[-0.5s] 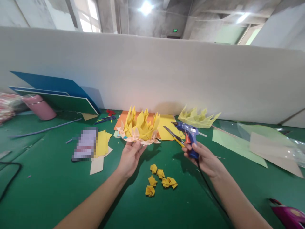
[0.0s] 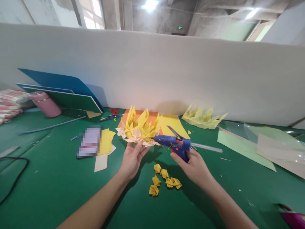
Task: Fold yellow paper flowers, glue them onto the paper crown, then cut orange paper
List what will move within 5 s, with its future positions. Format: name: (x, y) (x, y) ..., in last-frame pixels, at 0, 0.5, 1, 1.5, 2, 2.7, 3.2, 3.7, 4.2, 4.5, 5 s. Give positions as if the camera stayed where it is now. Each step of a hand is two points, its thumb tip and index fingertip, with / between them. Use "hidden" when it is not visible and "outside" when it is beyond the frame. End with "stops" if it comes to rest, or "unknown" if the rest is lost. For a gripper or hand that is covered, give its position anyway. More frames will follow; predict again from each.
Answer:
yellow paper crown with peach flowers: (139, 129) (140, 130) (140, 129) (142, 130) (144, 134) (145, 136) (144, 137) (147, 138) (144, 136) (141, 134) (142, 135)
blue hot glue gun: (177, 145) (172, 150) (173, 150) (177, 151) (181, 159) (179, 163) (188, 158) (186, 151) (192, 143) (185, 149) (178, 152)
left hand: (143, 140)/(139, 136) (144, 141)/(142, 143) (142, 140)/(140, 140) (144, 140)/(142, 139) (144, 147)/(142, 146) (144, 149)/(144, 146) (144, 149)/(144, 145) (146, 150)/(145, 148) (141, 146)/(140, 145) (137, 143)/(137, 140) (138, 144)/(137, 142)
right hand: (172, 152)/(172, 152) (169, 153)/(172, 158) (170, 153)/(173, 157) (174, 155)/(177, 160) (176, 161)/(181, 167) (178, 165)/(181, 170) (184, 161)/(187, 155) (183, 157)/(184, 155) (193, 148)/(197, 156) (186, 151)/(192, 153) (178, 156)/(181, 158)

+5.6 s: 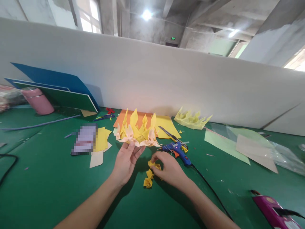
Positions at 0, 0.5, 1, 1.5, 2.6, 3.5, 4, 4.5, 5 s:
yellow paper crown with peach flowers: (137, 131) (140, 133) (140, 134) (139, 135) (140, 135) (142, 135) stops
small yellow paper flower: (151, 164) (153, 144) (148, 142) (145, 143) (145, 144) (146, 145) stops
left hand: (136, 140)/(134, 140) (139, 143)/(138, 141) (140, 144)/(139, 141) (140, 144)/(140, 141) (145, 148)/(140, 139) (147, 149)/(143, 143) (146, 149)/(142, 144) (145, 148)/(141, 142) (146, 149)/(141, 144)
right hand: (154, 166)/(153, 165) (157, 146)/(154, 145) (155, 143)/(148, 140) (152, 141)/(146, 142) (152, 145)/(144, 145) (155, 146)/(146, 146) (157, 146)/(146, 147) (153, 147)/(150, 147) (151, 148)/(149, 151)

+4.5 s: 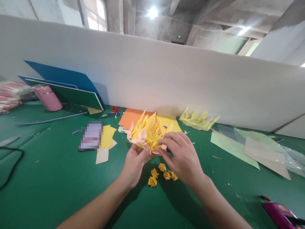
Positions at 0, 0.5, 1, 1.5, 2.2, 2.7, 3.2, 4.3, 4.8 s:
yellow paper crown with peach flowers: (149, 134) (149, 134) (149, 135) (149, 134) (148, 134) (149, 134) (148, 134) (139, 133) (134, 133)
blue hot glue gun: (169, 149) (169, 149) (169, 149) (169, 149) (169, 149) (169, 149) (169, 149) (169, 149) (180, 150)
small yellow paper flower: (153, 144) (153, 146) (154, 146) (153, 145) (153, 145) (153, 145) (152, 145) (137, 136) (124, 139)
left hand: (151, 146)/(147, 140) (153, 148)/(147, 143) (154, 149)/(150, 144) (156, 150)/(153, 145) (156, 150)/(154, 145) (156, 150)/(154, 145) (156, 150)/(153, 144) (148, 144)/(143, 135) (146, 144)/(133, 129)
right hand: (160, 145)/(157, 146) (157, 146)/(155, 150) (160, 146)/(158, 151) (157, 148)/(156, 152) (155, 148)/(155, 151) (155, 149)/(153, 151) (155, 148)/(153, 150) (177, 139)/(176, 135) (185, 156)/(192, 156)

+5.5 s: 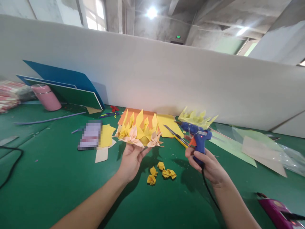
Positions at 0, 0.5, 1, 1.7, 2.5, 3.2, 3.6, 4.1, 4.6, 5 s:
blue hot glue gun: (197, 135) (179, 144) (176, 144) (176, 147) (177, 147) (191, 135) (187, 145) (183, 145) (191, 148) (191, 148)
small yellow paper flower: (172, 174) (172, 174) (172, 174) (172, 174) (172, 174) (172, 174) (172, 174) (172, 174) (171, 170) (167, 150)
left hand: (143, 141)/(137, 130) (146, 142)/(138, 130) (147, 144)/(140, 131) (147, 143)/(141, 131) (146, 143)/(141, 136) (145, 143)/(140, 135) (143, 141)/(136, 133) (144, 141)/(138, 135) (144, 142)/(139, 136) (146, 144)/(141, 136)
right hand: (193, 151)/(186, 154) (175, 154)/(176, 160) (174, 154)/(179, 163) (174, 157)/(174, 160) (175, 155)/(177, 159) (194, 141)/(189, 147) (189, 146)/(192, 148) (183, 151)/(184, 152) (172, 172)/(169, 169) (170, 150)/(172, 147)

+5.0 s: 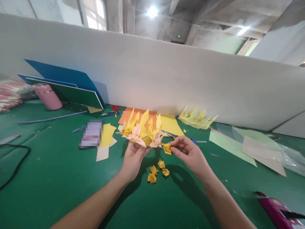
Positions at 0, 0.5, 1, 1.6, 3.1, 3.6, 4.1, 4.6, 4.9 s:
small yellow paper flower: (167, 148) (156, 137) (156, 136) (150, 141) (147, 140) stops
left hand: (147, 142)/(141, 135) (147, 143)/(142, 134) (147, 143)/(142, 135) (148, 144)/(143, 135) (151, 145)/(143, 135) (150, 145)/(143, 136) (149, 145)/(141, 135) (150, 146)/(146, 139) (151, 147)/(146, 139)
right hand: (171, 148)/(173, 146) (161, 141)/(157, 142) (158, 143)/(160, 141) (157, 144)/(152, 146) (150, 140)/(150, 141) (149, 140)/(148, 145) stops

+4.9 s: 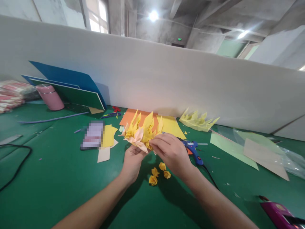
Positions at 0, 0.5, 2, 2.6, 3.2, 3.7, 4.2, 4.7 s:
blue hot glue gun: (192, 148) (192, 148) (192, 148) (192, 148) (195, 145) hidden (177, 153) (178, 154)
small yellow paper flower: (148, 143) (148, 143) (155, 138) (148, 137) hidden hidden hidden hidden
left hand: (153, 148)/(148, 141) (153, 149)/(149, 141) (146, 149)/(141, 133) (149, 145)/(146, 136) (146, 142)/(143, 137) (153, 146)/(148, 141) stops
right hand: (152, 143)/(149, 146) (152, 143)/(149, 145) (159, 146)/(158, 140) (194, 152)/(201, 152) (194, 152)/(195, 155) (182, 156)/(179, 163) (173, 158)/(174, 160) (176, 157)/(175, 159)

